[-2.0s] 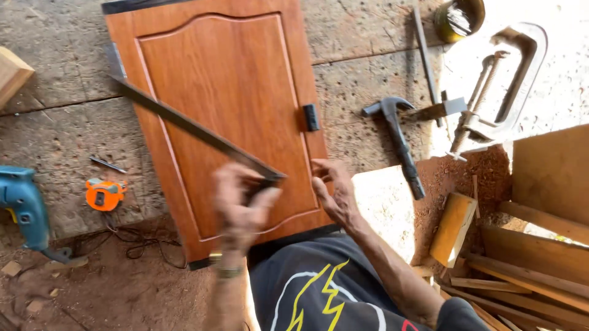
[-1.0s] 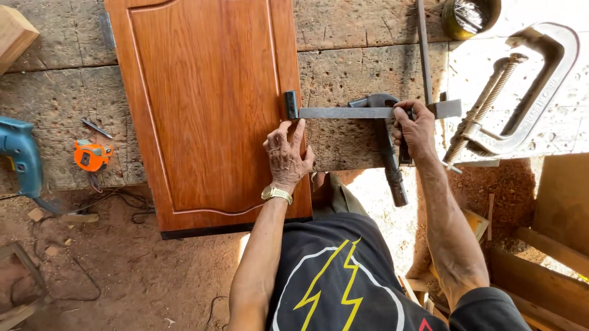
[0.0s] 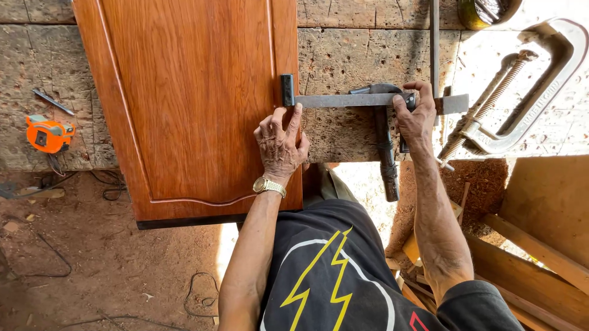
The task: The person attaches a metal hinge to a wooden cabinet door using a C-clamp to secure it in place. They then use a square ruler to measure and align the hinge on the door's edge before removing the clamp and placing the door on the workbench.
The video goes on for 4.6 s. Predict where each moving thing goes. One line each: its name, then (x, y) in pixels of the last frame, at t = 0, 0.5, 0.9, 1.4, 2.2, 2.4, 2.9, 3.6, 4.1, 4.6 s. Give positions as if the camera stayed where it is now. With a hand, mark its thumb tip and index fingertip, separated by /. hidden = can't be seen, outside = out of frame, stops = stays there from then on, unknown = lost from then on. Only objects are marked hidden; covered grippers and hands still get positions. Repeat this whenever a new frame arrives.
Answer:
left hand: (302, 135)/(299, 104) (301, 135)/(297, 105) (300, 135)/(298, 105) (301, 135)/(299, 104) (300, 135)/(300, 107) (300, 136)/(300, 107) (302, 135)/(300, 105) (303, 129)/(297, 106) (303, 122)/(303, 108) (304, 124)/(302, 109)

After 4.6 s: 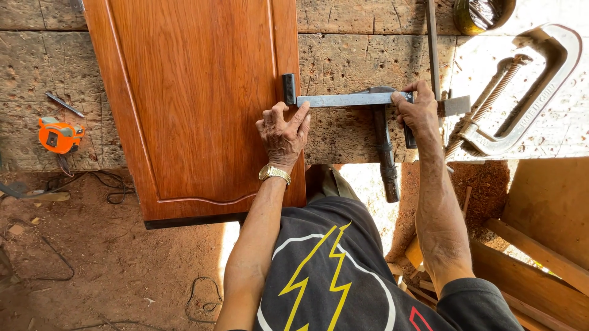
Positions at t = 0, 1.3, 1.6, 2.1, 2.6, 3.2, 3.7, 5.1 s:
left hand: (309, 117)/(307, 102) (308, 106)/(296, 106) stops

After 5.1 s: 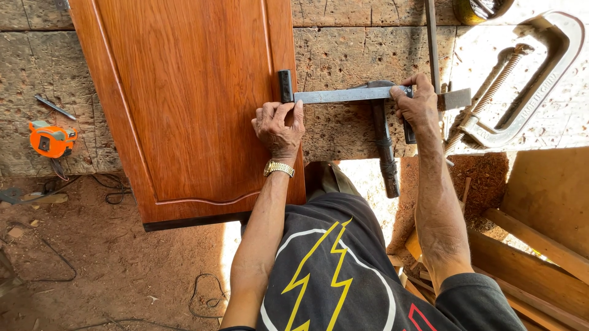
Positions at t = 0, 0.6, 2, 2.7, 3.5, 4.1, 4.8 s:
left hand: (302, 101)/(293, 106) (300, 102)/(293, 109) (301, 103)/(292, 109) (303, 134)/(294, 122) (307, 134)/(298, 106) stops

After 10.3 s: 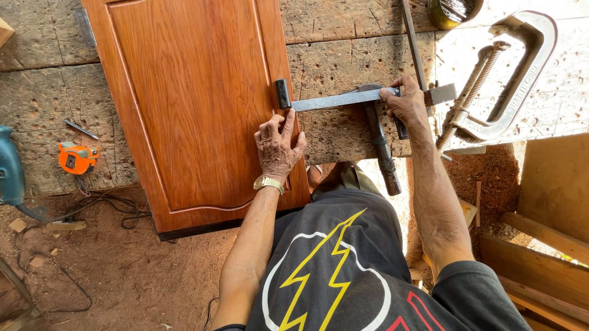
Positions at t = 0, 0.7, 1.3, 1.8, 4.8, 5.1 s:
metal try square: (350, 98) (351, 98) (370, 94) (307, 115) (227, 170) (227, 170)
blue electric drill: (8, 159) (8, 159) (8, 159) (8, 159) outside outside
left hand: (302, 135)/(291, 109) (303, 135)/(293, 110) (305, 141)/(283, 120) (234, 217)/(215, 210) outside outside
right hand: (382, 90)/(391, 89) (385, 90)/(394, 88) (411, 101)/(414, 100) (329, 136)/(351, 116) unknown

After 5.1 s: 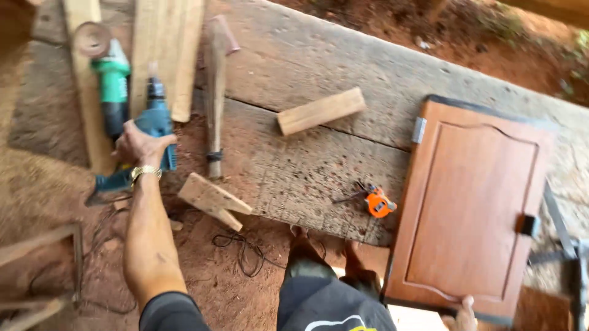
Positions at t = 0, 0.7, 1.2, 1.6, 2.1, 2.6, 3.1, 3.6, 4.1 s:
wooden cabinet door: (472, 210) (472, 210) (472, 210) (472, 210) (452, 210) (374, 191) (310, 143) (313, 133) (357, 123)
blue electric drill: (150, 138) (151, 157) (151, 157) (151, 157) (151, 157) (151, 157) (151, 157) (151, 157) hidden
rectangular wooden block: (321, 111) (262, 108) (261, 173) (284, 188) (284, 188) (284, 188) hidden hidden hidden
orange tape measure: (379, 204) (379, 204) (379, 204) (379, 204) (379, 204) (379, 204) (379, 204) (379, 204) (415, 198)
left hand: (174, 136)/(132, 123) (266, 129)/(255, 111) (282, 185)/(235, 171) (348, 232)/(325, 229) (383, 262)/(369, 271) (285, 236)/(279, 261) (213, 183)/(199, 187) (213, 173)/(203, 173) (393, 190)/(407, 177)
right hand: (464, 294)/(436, 301) (462, 300)/(450, 301) (459, 294)/(446, 294) (471, 295)/(508, 313) (490, 286)/(484, 285) (421, 260)/(414, 259) (333, 223)/(335, 226) (334, 216)/(338, 223) (386, 214)/(402, 199)

